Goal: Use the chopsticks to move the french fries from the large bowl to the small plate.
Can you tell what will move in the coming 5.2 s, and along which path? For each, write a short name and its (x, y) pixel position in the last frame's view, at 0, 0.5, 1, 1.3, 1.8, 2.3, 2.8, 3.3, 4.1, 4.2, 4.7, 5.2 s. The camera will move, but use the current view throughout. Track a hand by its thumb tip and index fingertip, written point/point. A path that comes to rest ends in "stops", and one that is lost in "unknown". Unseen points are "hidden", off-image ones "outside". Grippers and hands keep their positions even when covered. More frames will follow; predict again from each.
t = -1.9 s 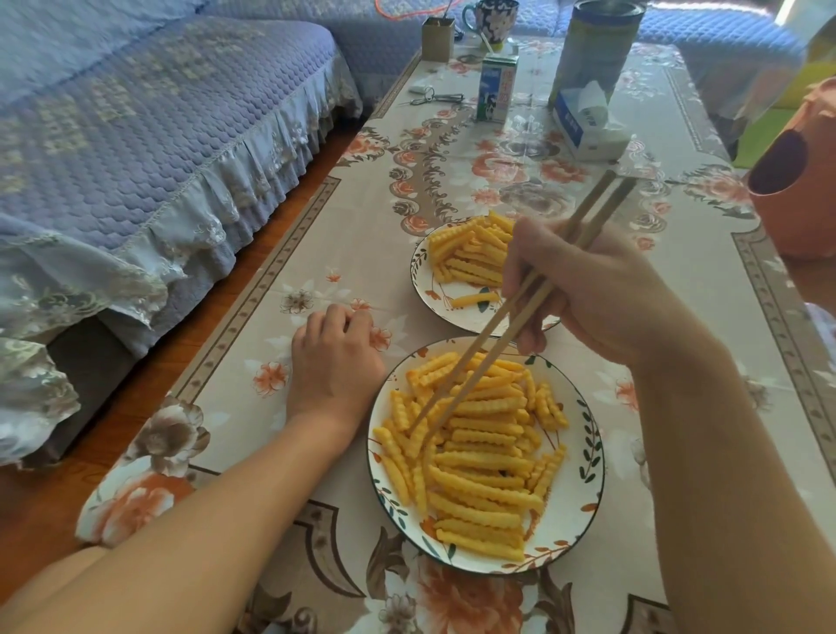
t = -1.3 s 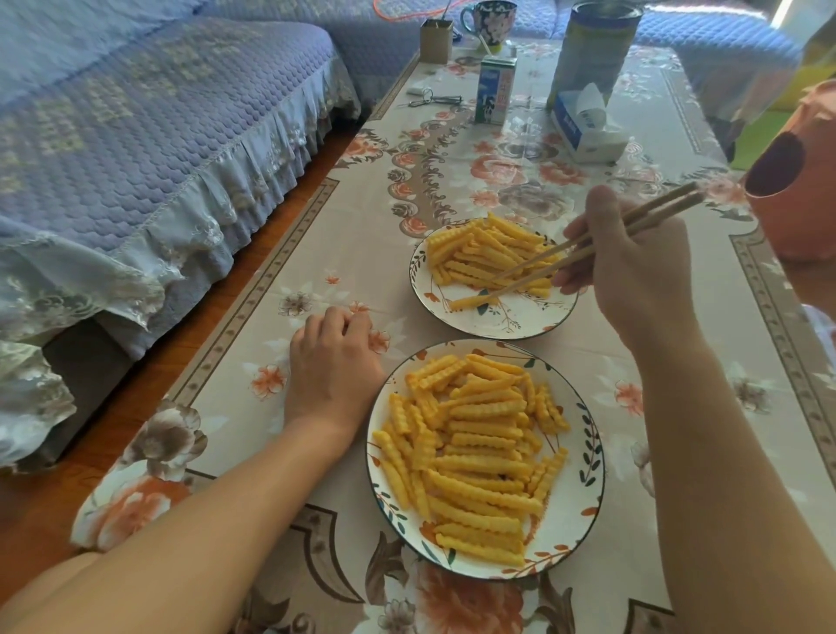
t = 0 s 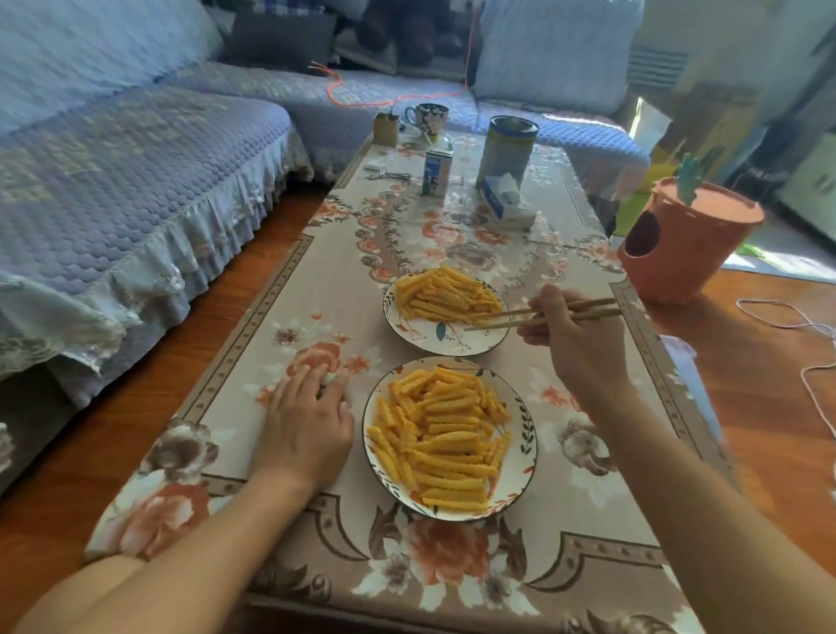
pair of wooden chopsticks: (546, 314) (517, 302) (519, 293) (579, 331) (601, 342) (506, 300) (506, 297) (550, 305) (511, 306) (491, 301) (520, 295) (643, 395)
crinkle-cut french fry: hidden (441, 319) (439, 323) (440, 393) (448, 401) hidden hidden hidden hidden hidden hidden hidden
crinkle-cut french fry: hidden hidden hidden hidden hidden (430, 307) (436, 310) (429, 350) hidden hidden hidden hidden
crinkle-cut french fry: hidden hidden hidden hidden hidden hidden hidden (420, 324) (420, 324) (420, 324) (434, 323) (527, 432)
right hand: (548, 282)/(529, 303) (517, 266)/(503, 295) (525, 255)/(507, 286) (594, 271)/(566, 320) (613, 293)/(588, 327) (504, 267)/(492, 290) (504, 263)/(491, 290) (564, 254)/(540, 298) (514, 270)/(497, 295) (498, 265)/(479, 288) (530, 251)/(506, 291) (665, 330)/(624, 385)

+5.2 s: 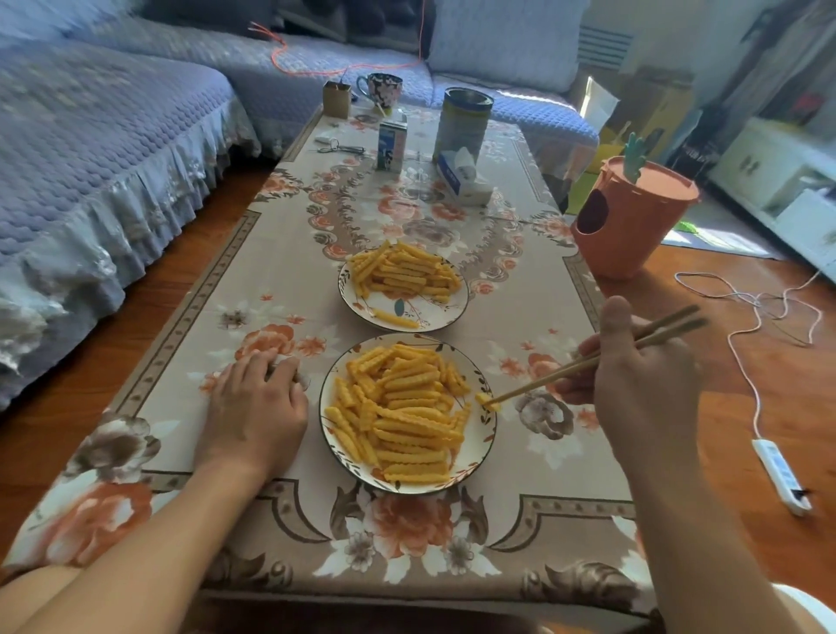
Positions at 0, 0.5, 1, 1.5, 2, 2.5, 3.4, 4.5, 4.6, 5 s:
pair of wooden chopsticks: (596, 359) (495, 293) (527, 275) (578, 359) (572, 339) (496, 264) (540, 324) (552, 286) (560, 309) (575, 297)
crinkle-cut french fry: (487, 403) (459, 415) (459, 415) hidden hidden hidden hidden hidden hidden hidden
crinkle-cut french fry: (396, 319) (396, 319) (430, 321) (469, 421) (468, 425) (468, 425) hidden hidden hidden hidden
crinkle-cut french fry: hidden hidden hidden hidden hidden (433, 288) (415, 392) (412, 382) stops
short french fry piece: hidden hidden hidden hidden hidden hidden (438, 312) (447, 339) (459, 374) hidden
right hand: (616, 295)/(578, 350) (499, 252)/(482, 278) (548, 214)/(517, 268) (595, 285)/(568, 346) (580, 278)/(562, 319) (493, 229)/(480, 258) (548, 260)/(524, 313) (563, 229)/(537, 279) (570, 250)/(544, 299) (579, 245)/(559, 282)

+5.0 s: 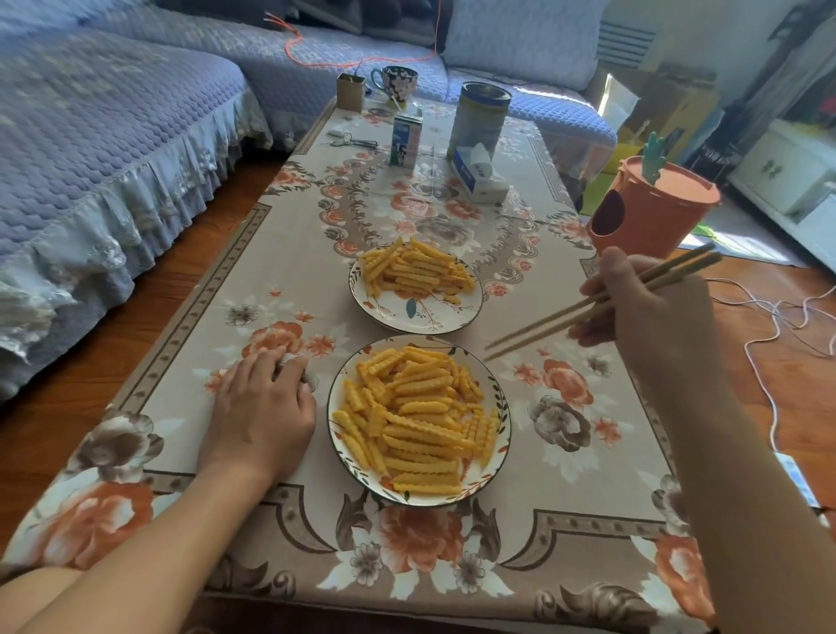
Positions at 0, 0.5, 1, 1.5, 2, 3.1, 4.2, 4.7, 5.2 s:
pair of wooden chopsticks: (601, 305) (518, 274) (605, 311) (578, 280) (517, 263) (573, 260) (523, 270) (492, 276) (584, 309)
short french fry piece: (452, 299) (445, 294) (477, 364) hidden hidden hidden hidden hidden hidden
crinkle-cut french fry: hidden hidden hidden hidden hidden hidden (462, 296) (460, 303) (477, 362)
right hand: (608, 249)/(584, 287) (524, 235)/(506, 265) (621, 248)/(588, 297) (588, 235)/(565, 266) (519, 226)/(504, 256) (591, 221)/(568, 245) (528, 226)/(508, 263) (485, 233)/(483, 279) (599, 250)/(570, 300)

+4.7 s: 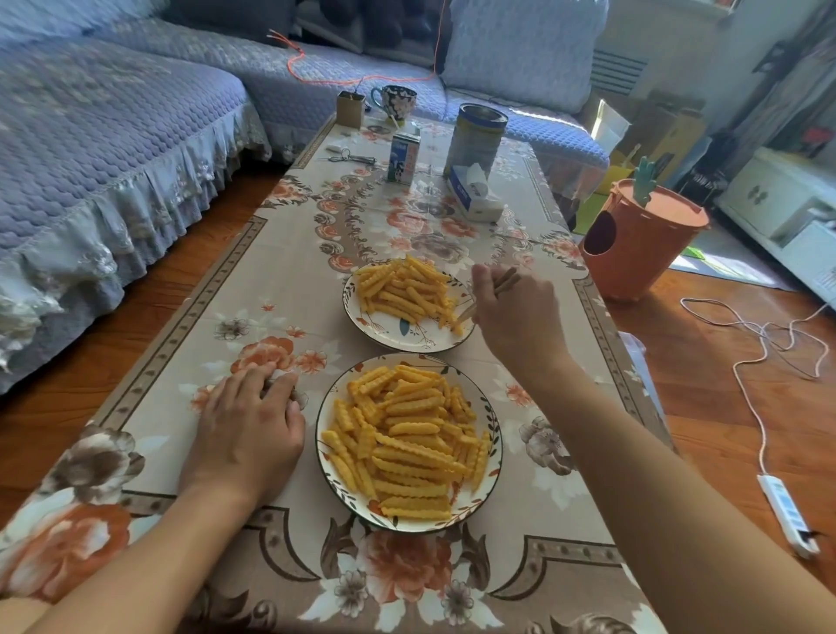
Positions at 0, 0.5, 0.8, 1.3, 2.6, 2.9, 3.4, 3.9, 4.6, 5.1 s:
pair of wooden chopsticks: (487, 298) (579, 335) (617, 364) (505, 291) (578, 366) (549, 314) (467, 272) (547, 285) (517, 283) (476, 287)
crinkle-cut french fry: (455, 323) (470, 384) (472, 432) (472, 432) hidden hidden hidden hidden hidden hidden
crinkle-cut french fry: hidden hidden (452, 317) (441, 309) (454, 388) hidden hidden hidden hidden hidden
crinkle-cut french fry: hidden hidden hidden hidden hidden (409, 280) (405, 272) (426, 310) hidden hidden
right hand: (481, 255)/(478, 300) (593, 277)/(564, 325) (627, 309)/(598, 346) (509, 250)/(492, 291) (606, 307)/(577, 346) (560, 282)/(532, 302) (465, 239)/(451, 266) (565, 233)/(530, 279) (521, 248)/(498, 272) (472, 256)/(464, 278)

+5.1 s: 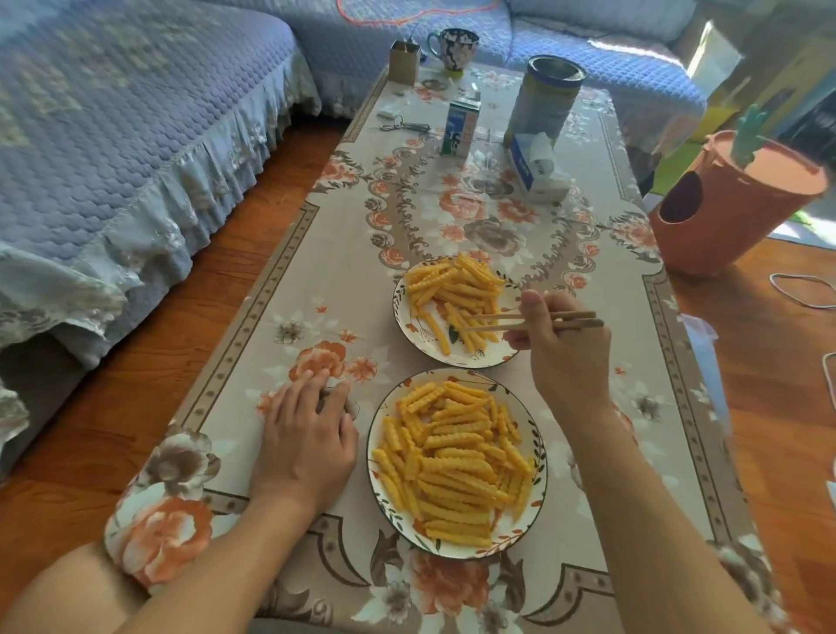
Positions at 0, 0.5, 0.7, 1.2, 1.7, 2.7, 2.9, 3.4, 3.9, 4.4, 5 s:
pair of wooden chopsticks: (533, 322) (528, 328) (575, 339) (648, 447) (534, 316) (663, 454) (676, 435) (541, 317) (524, 313) (649, 341) (674, 438)
crinkle-cut french fry: (461, 331) (460, 337) (477, 356) (517, 478) (508, 466) hidden hidden hidden hidden hidden hidden
crinkle-cut french fry: (436, 332) (436, 332) (436, 332) (436, 332) (436, 332) (520, 473) (512, 477) hidden hidden hidden hidden
crinkle-cut french fry: hidden hidden hidden hidden hidden (470, 333) (470, 333) (470, 333) (468, 333) (519, 364) (520, 463)
right hand: (532, 288)/(520, 310) (528, 293)/(515, 318) (588, 295)/(564, 323) (674, 385)/(643, 430) (526, 284)/(513, 304) (699, 391)/(658, 437) (713, 375)/(671, 418) (542, 279)/(520, 307) (528, 275)/(510, 304) (707, 281)/(646, 329) (727, 378)/(669, 422)

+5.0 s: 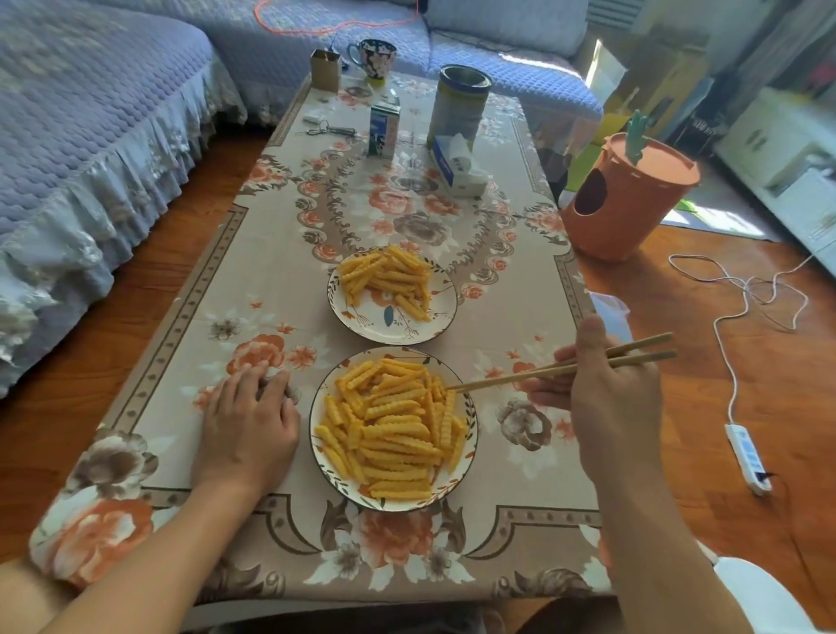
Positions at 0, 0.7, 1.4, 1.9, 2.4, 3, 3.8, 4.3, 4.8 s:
pair of wooden chopsticks: (562, 369) (462, 292) (552, 364) (544, 315) (481, 302) (527, 362) (475, 290) stops
crinkle-cut french fry: (410, 309) (409, 299) (446, 372) (437, 378) (437, 378) hidden hidden hidden hidden
crinkle-cut french fry: hidden hidden (419, 306) (419, 306) (415, 311) (431, 376) hidden hidden hidden
right hand: (593, 313)/(558, 357) (463, 264)/(448, 286) (577, 318)/(543, 354) (561, 278)/(535, 302) (490, 268)/(469, 292) (545, 317)/(520, 348) (480, 258)/(463, 283) (486, 257)/(469, 286) (485, 257)/(467, 289)

